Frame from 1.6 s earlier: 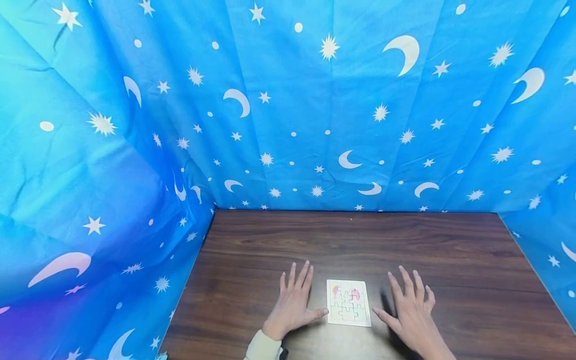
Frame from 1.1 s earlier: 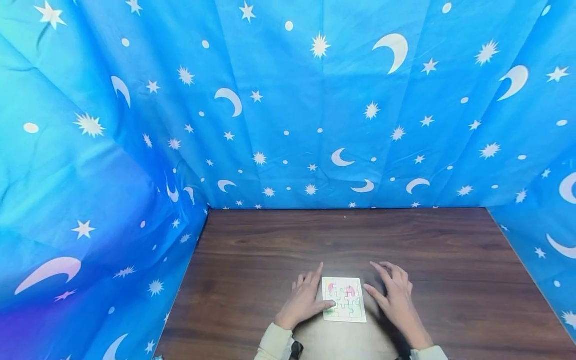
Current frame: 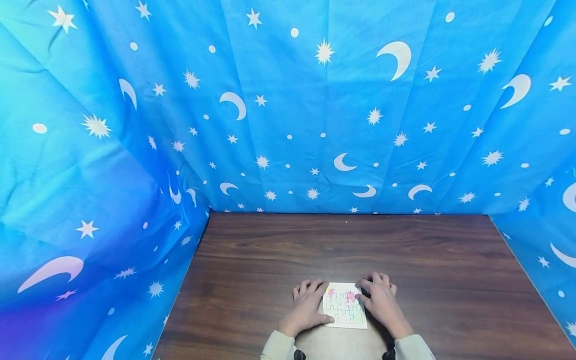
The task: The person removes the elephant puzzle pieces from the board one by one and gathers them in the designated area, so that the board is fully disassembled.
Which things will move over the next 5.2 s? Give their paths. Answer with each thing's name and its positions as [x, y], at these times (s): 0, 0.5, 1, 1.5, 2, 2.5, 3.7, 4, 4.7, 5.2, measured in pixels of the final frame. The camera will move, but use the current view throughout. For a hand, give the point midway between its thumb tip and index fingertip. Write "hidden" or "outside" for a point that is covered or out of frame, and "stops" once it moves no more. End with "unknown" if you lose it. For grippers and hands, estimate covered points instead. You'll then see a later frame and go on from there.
pink and white corner puzzle piece: [352, 294] [352, 294] [354, 293] [354, 292] [353, 293] [354, 289] [383, 286] stops
left hand: [336, 300] [340, 301] [342, 302] [350, 311] [350, 310] [350, 309] [336, 302] stops
right hand: [360, 290] [360, 290] [362, 288] [361, 289] [359, 291] [356, 285] [390, 283] [386, 279] [349, 292] [351, 290]

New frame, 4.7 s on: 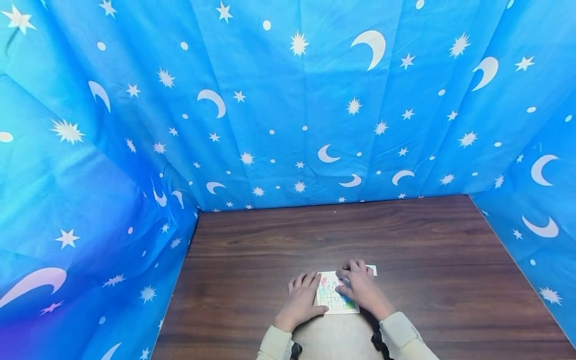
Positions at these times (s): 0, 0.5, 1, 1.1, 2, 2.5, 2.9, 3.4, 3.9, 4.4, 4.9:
light blue edge puzzle piece: [334, 280] [334, 280] [335, 280] [335, 281] [336, 279] [338, 280] [336, 279] [336, 279] [337, 279] [335, 279] [339, 261]
left hand: [327, 289] [329, 291] [331, 293] [331, 296] [334, 299] [335, 297] [335, 296] [337, 299] [343, 304] stops
right hand: [340, 279] [342, 278] [344, 279] [345, 279] [346, 278] [346, 276] [346, 274] [344, 277] [345, 279] [341, 278] [348, 260]

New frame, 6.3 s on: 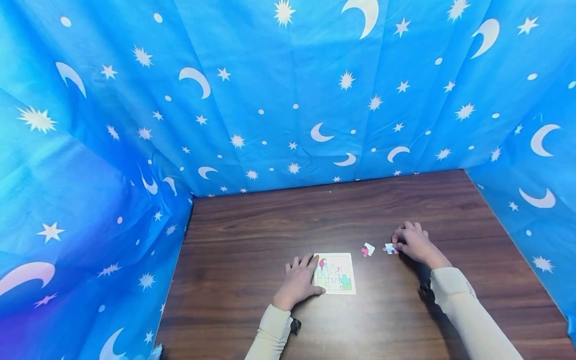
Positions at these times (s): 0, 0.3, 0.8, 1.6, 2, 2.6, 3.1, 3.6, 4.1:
yellow and pink corner puzzle piece: [322, 262] [322, 262] [322, 262] [322, 262] [322, 262] [332, 252] [366, 244] [402, 243] [417, 248]
right hand: [398, 245] [384, 239] [333, 252] [327, 262] [327, 260] [341, 251] [375, 243] [411, 242] [425, 245]

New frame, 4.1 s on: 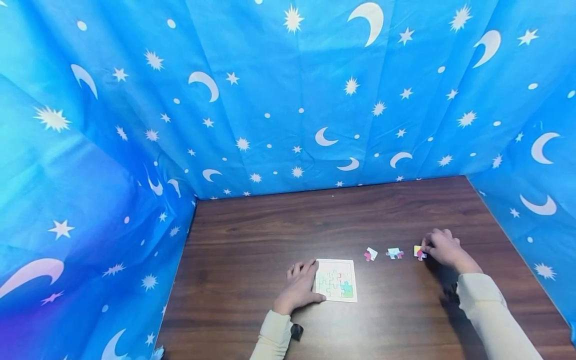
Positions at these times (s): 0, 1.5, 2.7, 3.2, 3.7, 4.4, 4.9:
left hand: [326, 278] [327, 280] [337, 288] [338, 289] [343, 291] stops
right hand: [427, 250] [354, 268] [355, 276] stops

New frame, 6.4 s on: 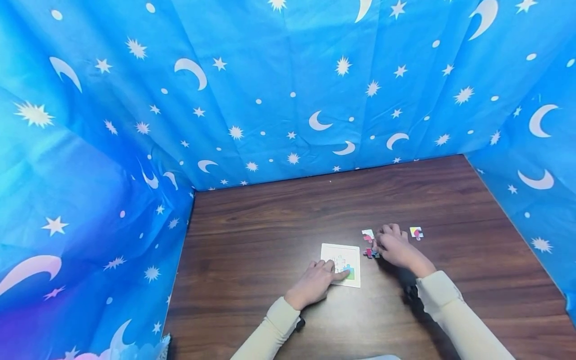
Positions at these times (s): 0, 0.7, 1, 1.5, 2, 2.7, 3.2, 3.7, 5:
blue and white center puzzle piece: [339, 264] [339, 264] [339, 264] [339, 264] [339, 264] [336, 260] [335, 259] [337, 256] [391, 258]
left hand: [344, 277] [331, 264] [333, 266] [331, 263] [330, 262] [331, 256] [330, 248] [333, 255] [332, 261]
right hand: [379, 250] [382, 247] [381, 248] [356, 251] [346, 259] [338, 260] [337, 258] [338, 255] [393, 249]

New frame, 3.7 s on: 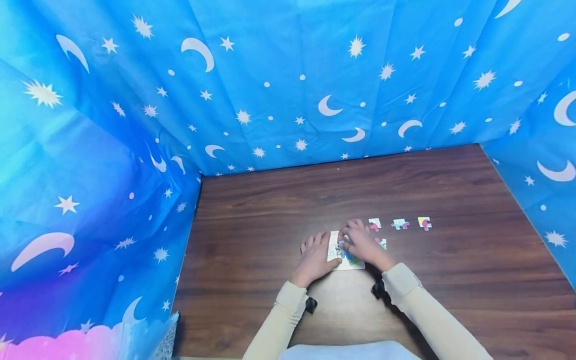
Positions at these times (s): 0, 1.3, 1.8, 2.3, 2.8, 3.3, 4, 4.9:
blue and white center puzzle piece: [343, 245] [398, 248] [402, 245] stops
green and blue corner puzzle piece: [354, 258] [354, 258] [354, 258] [354, 258] [353, 259] [357, 257] [378, 263] [384, 262]
right hand: [344, 244] [401, 239] [404, 236] [378, 230] [354, 259] [360, 259] [380, 264] [338, 251]

